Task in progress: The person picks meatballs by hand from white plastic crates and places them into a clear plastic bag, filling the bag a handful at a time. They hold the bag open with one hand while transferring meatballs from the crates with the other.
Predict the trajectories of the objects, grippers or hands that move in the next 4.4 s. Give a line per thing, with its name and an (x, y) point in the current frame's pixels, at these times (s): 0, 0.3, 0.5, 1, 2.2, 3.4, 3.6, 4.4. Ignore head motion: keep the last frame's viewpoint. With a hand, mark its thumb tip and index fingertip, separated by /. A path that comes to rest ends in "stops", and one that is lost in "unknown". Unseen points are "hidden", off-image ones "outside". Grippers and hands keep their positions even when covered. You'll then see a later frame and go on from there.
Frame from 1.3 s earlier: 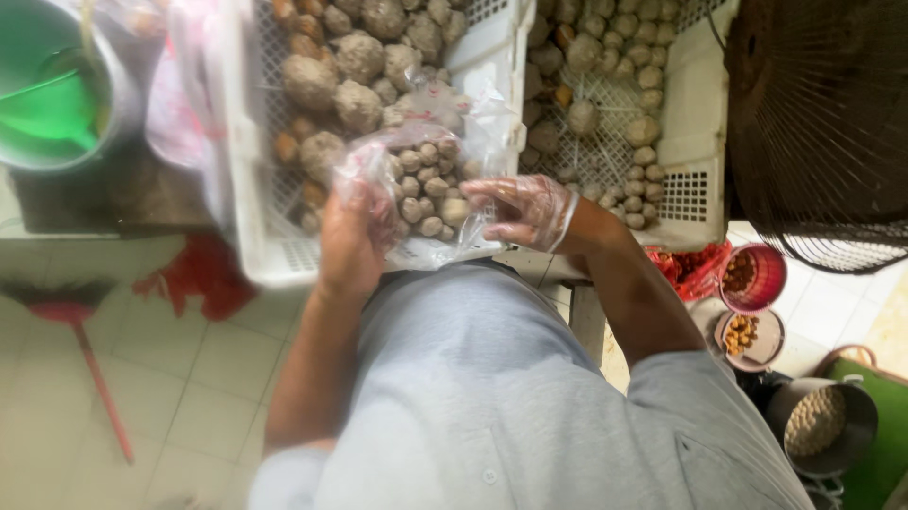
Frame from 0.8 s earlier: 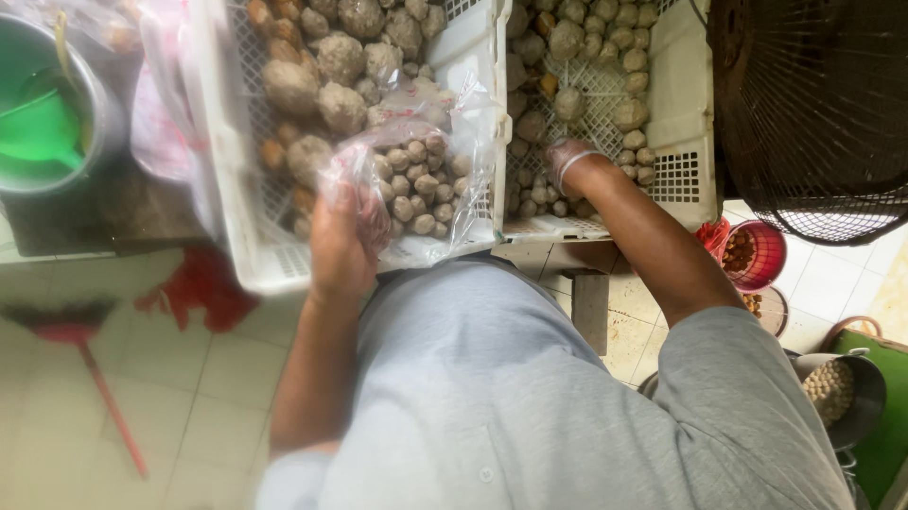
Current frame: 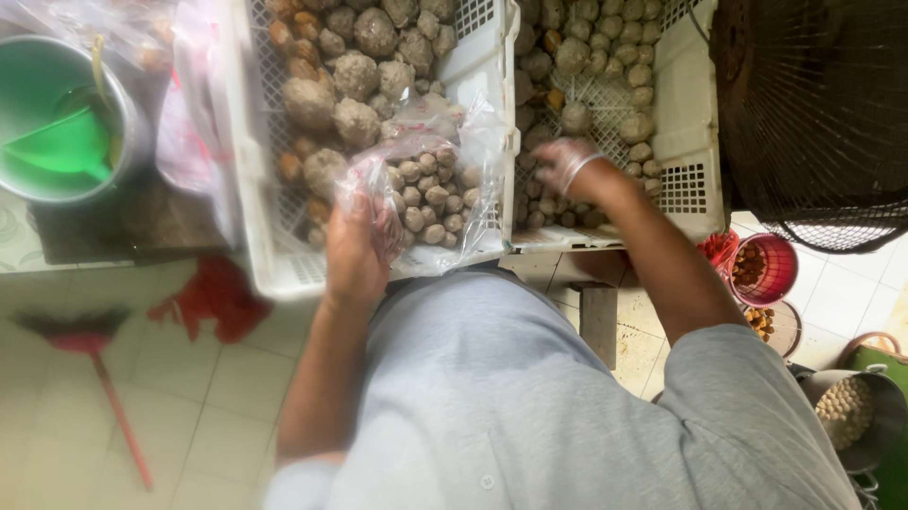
left hand: (359, 195)/(377, 195) (359, 193)/(377, 197) (359, 194)/(377, 186) (356, 194)/(373, 186) (357, 194)/(374, 183) (356, 199)/(372, 167) (356, 199)/(373, 164) (353, 197)/(367, 169)
right hand: (542, 168)/(537, 156) (541, 182)/(538, 176) (538, 172)/(539, 166) (530, 172)/(524, 160) (547, 203)/(538, 193) (556, 208)/(547, 204) (548, 202)/(547, 197) (630, 189)/(625, 177)

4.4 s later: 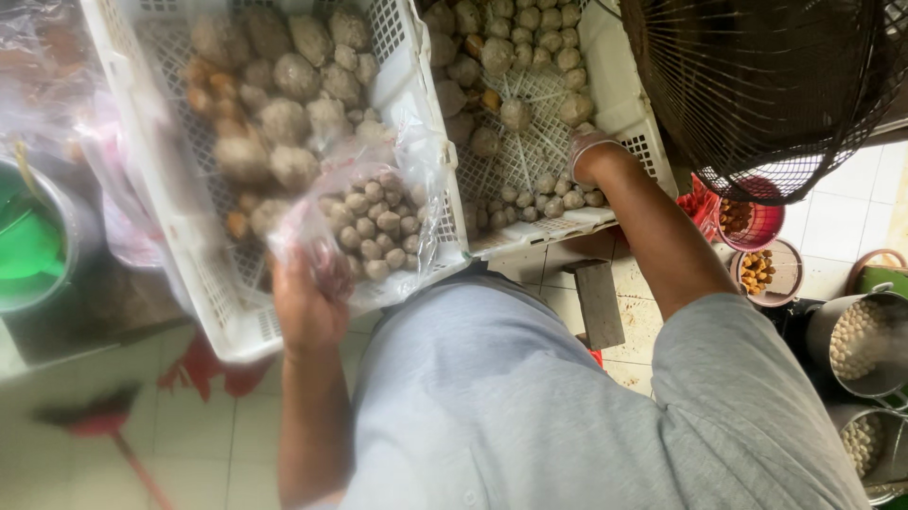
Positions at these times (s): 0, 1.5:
right hand: (585, 170)/(579, 159) (515, 173)/(518, 168)

